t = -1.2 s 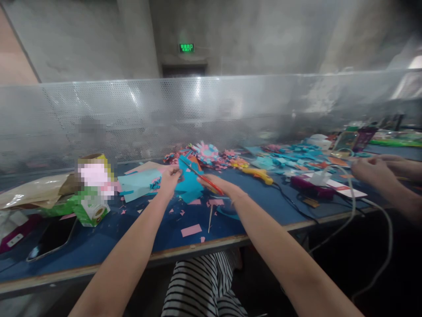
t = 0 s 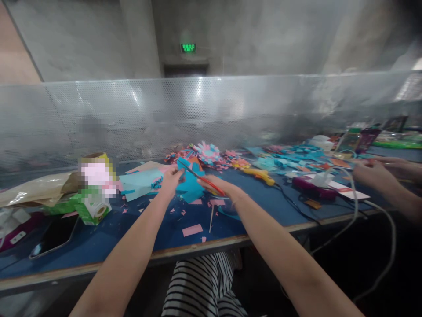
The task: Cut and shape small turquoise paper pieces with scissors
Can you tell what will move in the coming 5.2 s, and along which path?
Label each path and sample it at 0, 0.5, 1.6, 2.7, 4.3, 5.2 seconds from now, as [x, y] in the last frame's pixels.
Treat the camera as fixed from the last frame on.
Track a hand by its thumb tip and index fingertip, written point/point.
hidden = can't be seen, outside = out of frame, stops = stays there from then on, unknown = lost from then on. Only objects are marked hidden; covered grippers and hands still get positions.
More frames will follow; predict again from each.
small turquoise paper piece: [182, 164] [182, 164] [183, 164] [185, 165] [188, 173] [193, 175]
red-handled scissors: [204, 180] [204, 179] [205, 180] [205, 181] hidden [211, 190]
left hand: [187, 169]/[181, 174] [186, 169]/[180, 173] [186, 169]/[182, 174] [188, 170]/[182, 175] [193, 177]/[185, 175] [194, 175]/[190, 177]

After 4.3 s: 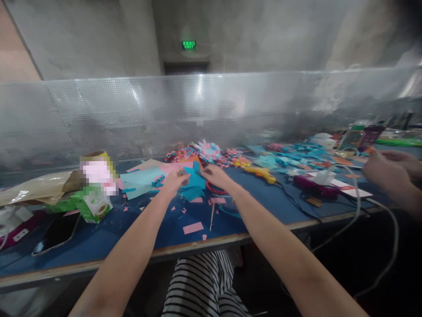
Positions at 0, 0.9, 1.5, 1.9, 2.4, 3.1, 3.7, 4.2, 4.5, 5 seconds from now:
left hand: [193, 175]/[186, 174] [194, 173]/[191, 175] [194, 179]/[193, 173] [195, 179]/[196, 175] [199, 178]/[195, 175] [199, 180]/[194, 178] stops

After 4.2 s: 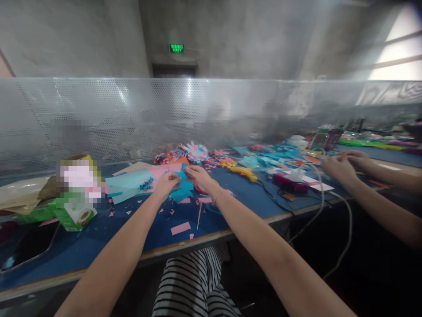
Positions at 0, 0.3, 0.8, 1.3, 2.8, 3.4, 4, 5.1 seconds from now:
left hand: [185, 178]/[179, 179] [185, 178]/[179, 179] [185, 180]/[180, 179] [182, 177]/[179, 177] [177, 171]/[174, 173] [177, 173]/[175, 175] [184, 180]/[178, 181] [188, 185]/[182, 184]
right hand: [185, 171]/[183, 170] [183, 178]/[182, 171] [185, 175]/[184, 170] [184, 179]/[180, 174] [183, 175]/[184, 177] stops

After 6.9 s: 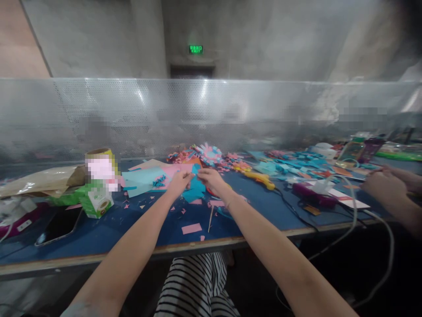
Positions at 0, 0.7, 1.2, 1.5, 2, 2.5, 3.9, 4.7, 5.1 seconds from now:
left hand: [194, 174]/[191, 182] [192, 173]/[190, 181] [195, 180]/[195, 170] [192, 180]/[194, 171] [195, 180]/[195, 173] [194, 177]/[193, 174] stops

